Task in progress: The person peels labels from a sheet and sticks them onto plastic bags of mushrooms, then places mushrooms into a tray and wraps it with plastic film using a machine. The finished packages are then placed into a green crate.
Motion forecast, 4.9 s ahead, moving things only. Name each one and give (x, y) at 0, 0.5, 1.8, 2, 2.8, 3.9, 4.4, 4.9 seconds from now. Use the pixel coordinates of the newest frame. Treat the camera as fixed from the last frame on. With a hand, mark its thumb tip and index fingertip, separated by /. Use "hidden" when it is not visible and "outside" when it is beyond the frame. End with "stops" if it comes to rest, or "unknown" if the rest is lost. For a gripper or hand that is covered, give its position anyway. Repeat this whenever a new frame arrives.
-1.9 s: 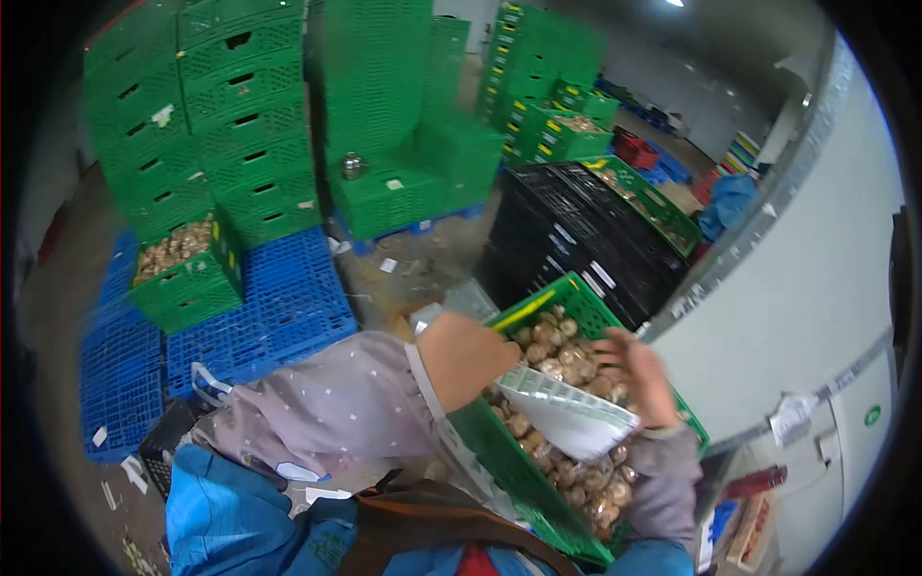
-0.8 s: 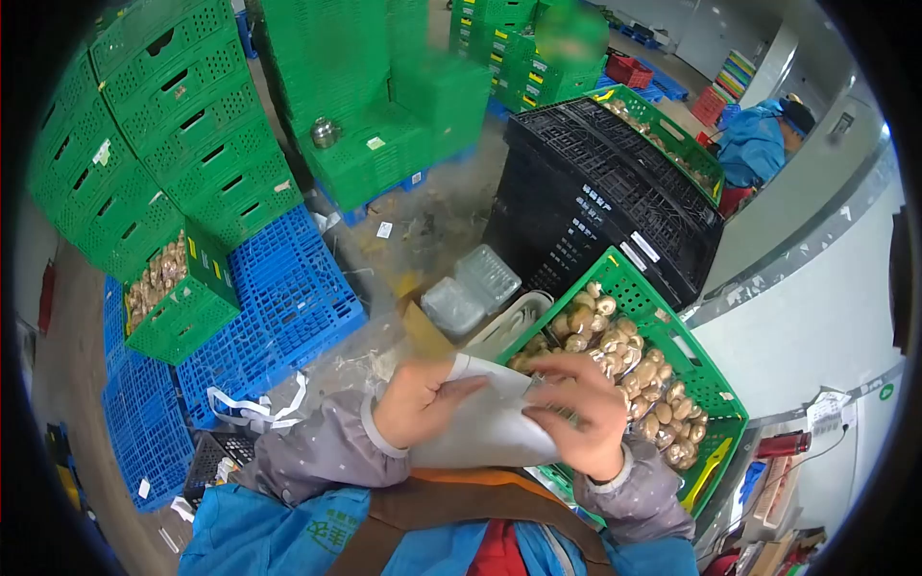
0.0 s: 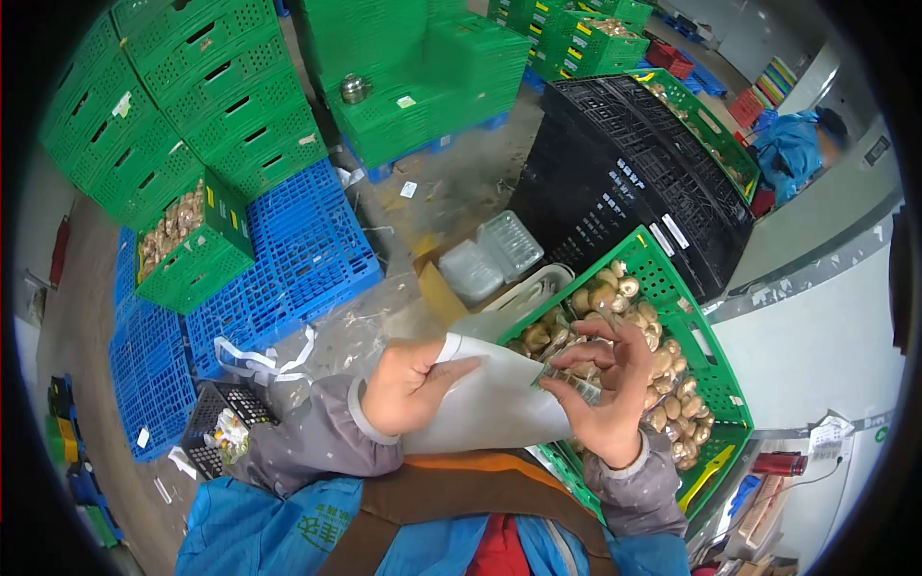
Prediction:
white label sheet: (487, 397) (458, 397) (492, 383) (550, 396) (547, 396) (576, 415) (565, 434) (572, 435)
left hand: (467, 368)/(480, 357) (431, 368)/(446, 363) (404, 291)/(407, 293) (491, 321)/(503, 323) (513, 335)/(520, 339) (543, 342)/(544, 338) (586, 416)/(589, 397) (586, 421)/(582, 406)
right hand: (550, 378)/(597, 325) (519, 381)/(561, 320) (650, 398)/(664, 393) (683, 397)/(690, 378) (615, 415)/(619, 411) (636, 420)/(654, 393) (622, 424)/(625, 413) (640, 431)/(686, 404)

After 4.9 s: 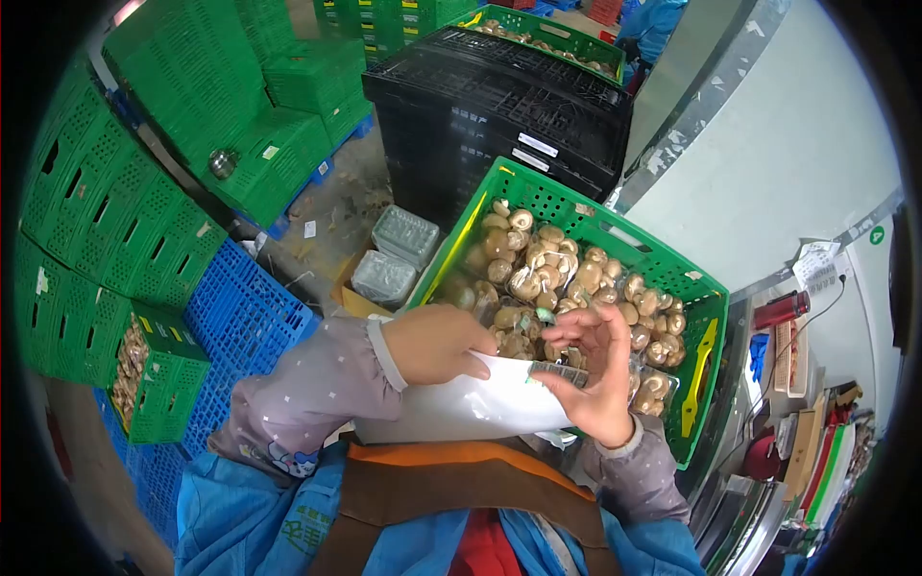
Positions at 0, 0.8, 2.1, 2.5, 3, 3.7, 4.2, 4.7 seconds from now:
white label sheet: (468, 400) (462, 371) (470, 372) (488, 380) (472, 385) (466, 370) (461, 371) (439, 379)
left hand: (483, 379)/(480, 365) (446, 342)/(439, 335) (443, 341)/(439, 333) (475, 348)/(466, 344) (469, 351)/(456, 349) (452, 336)/(442, 338) (447, 334)/(436, 335) (415, 350)/(405, 354)
right hand: (541, 369)/(582, 317) (686, 372)/(713, 328) (548, 340)/(541, 283) (514, 348)/(503, 333) (526, 342)/(518, 338) (558, 237)/(561, 223) (504, 331)/(500, 315) (513, 216)/(512, 209)

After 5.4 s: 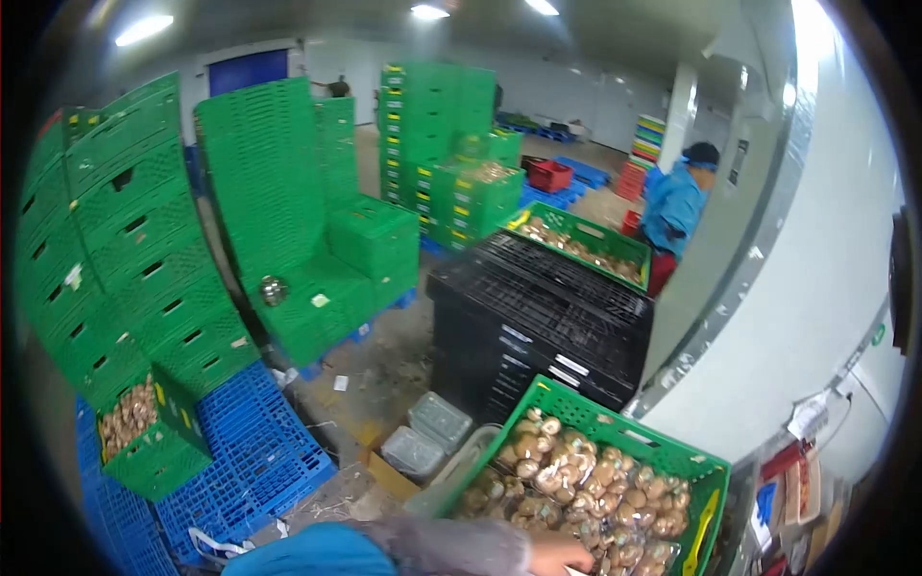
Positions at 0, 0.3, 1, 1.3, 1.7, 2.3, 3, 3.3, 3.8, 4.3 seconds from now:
white label sheet: hidden hidden (756, 511) (767, 540) (759, 545) stops

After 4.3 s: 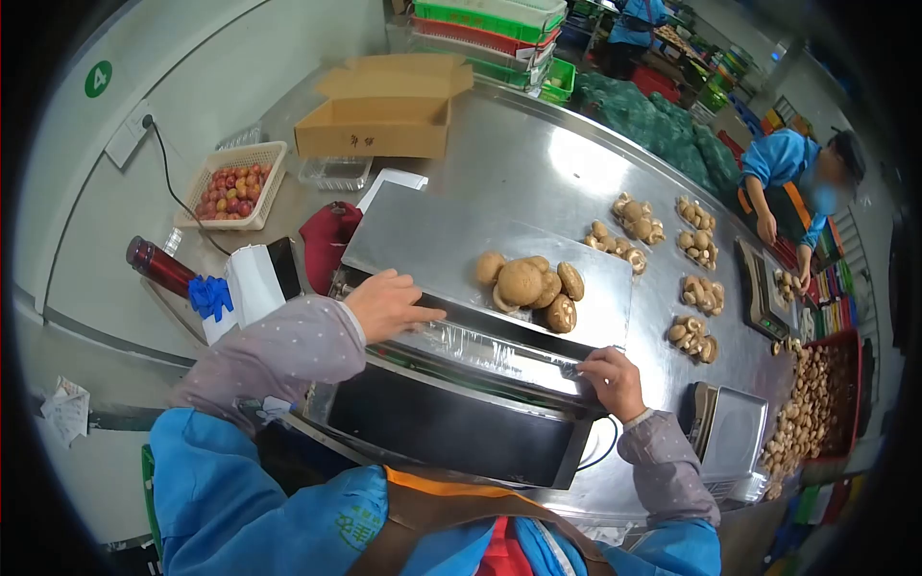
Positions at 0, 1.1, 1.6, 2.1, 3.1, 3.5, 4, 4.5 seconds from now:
clear tray of mushrooms: (530, 288) (521, 327) (480, 444) (468, 460) (392, 554) (177, 539) (182, 498) hidden
clear plastic wrapping film: (490, 354) (514, 345) (481, 431) (469, 445) hidden hidden hidden (499, 357)
left hand: (413, 320)/(441, 316) (491, 273)/(468, 305) (427, 415)/(406, 419) (391, 390)/(382, 404) (412, 547)/(410, 505) (180, 529)/(180, 520) (173, 494)/(164, 483) (242, 433)/(219, 413)
right hand: (593, 374)/(584, 369) (575, 308)/(558, 332) (536, 425)/(538, 425) (556, 434)/(554, 450) (421, 529)/(394, 481) (219, 543)/(202, 517) (315, 510)/(311, 498) (695, 348)/(700, 337)

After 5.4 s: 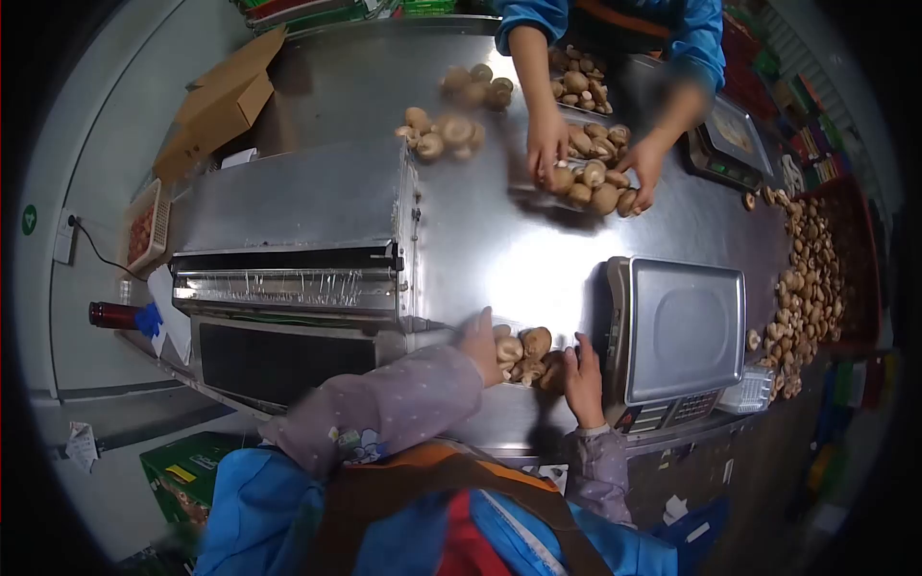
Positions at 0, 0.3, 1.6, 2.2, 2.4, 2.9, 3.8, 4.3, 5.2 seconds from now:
clear tray of mushrooms: (526, 357) (535, 363) (290, 207) (286, 213) (278, 212) (276, 213) (250, 217) (273, 213) (254, 216)
clear plastic wrapping film: (288, 289) (288, 289) (288, 289) (288, 289) (288, 289) (288, 289) (288, 289) (288, 289) (257, 286)
left hand: (509, 373)/(482, 310) (508, 376)/(503, 315) (254, 222)/(244, 151) (258, 182)/(259, 165) (246, 178)/(247, 161) (247, 200)/(251, 187) (224, 223)/(216, 194) (246, 193)/(253, 167) (204, 284)/(216, 274)
right hand: (568, 351)/(578, 332) (577, 362)/(581, 347) (306, 223)/(321, 177) (298, 236)/(293, 192) (296, 235)/(284, 182) (284, 239)/(290, 177) (253, 210)/(243, 189) (290, 185)/(295, 158) (362, 285)/(358, 285)

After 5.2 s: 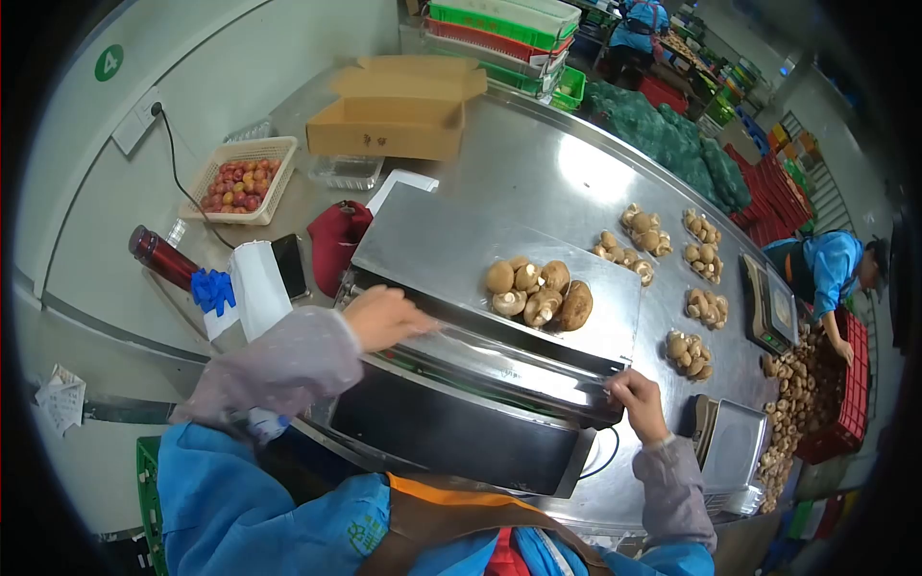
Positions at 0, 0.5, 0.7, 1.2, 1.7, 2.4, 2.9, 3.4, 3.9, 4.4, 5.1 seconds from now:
clear tray of mushrooms: (537, 294) (533, 297) (539, 301) (491, 429) (491, 440) (501, 567) outside outside (227, 541) hidden hidden
clear plastic wrapping film: (504, 360) (533, 306) (537, 308) (489, 423) (490, 435) (502, 356) stops
left hand: (417, 327)/(440, 324) (496, 237)/(489, 231) (503, 245)/(490, 253) (447, 392)/(432, 398) (423, 388)/(413, 405) (533, 549)/(551, 516) outside outside/(202, 554) (242, 548)/(245, 542) (460, 562)/(464, 547) (670, 347)/(648, 327)
right hand: (613, 390)/(610, 389) (587, 270)/(592, 261) (585, 278)/(576, 295) (535, 422)/(535, 429) (569, 434)/(556, 453) (476, 502)/(485, 485) outside/(408, 559) (222, 571)/(196, 535) (225, 548)/(209, 530) (665, 428)/(667, 409) (705, 375)/(703, 347)

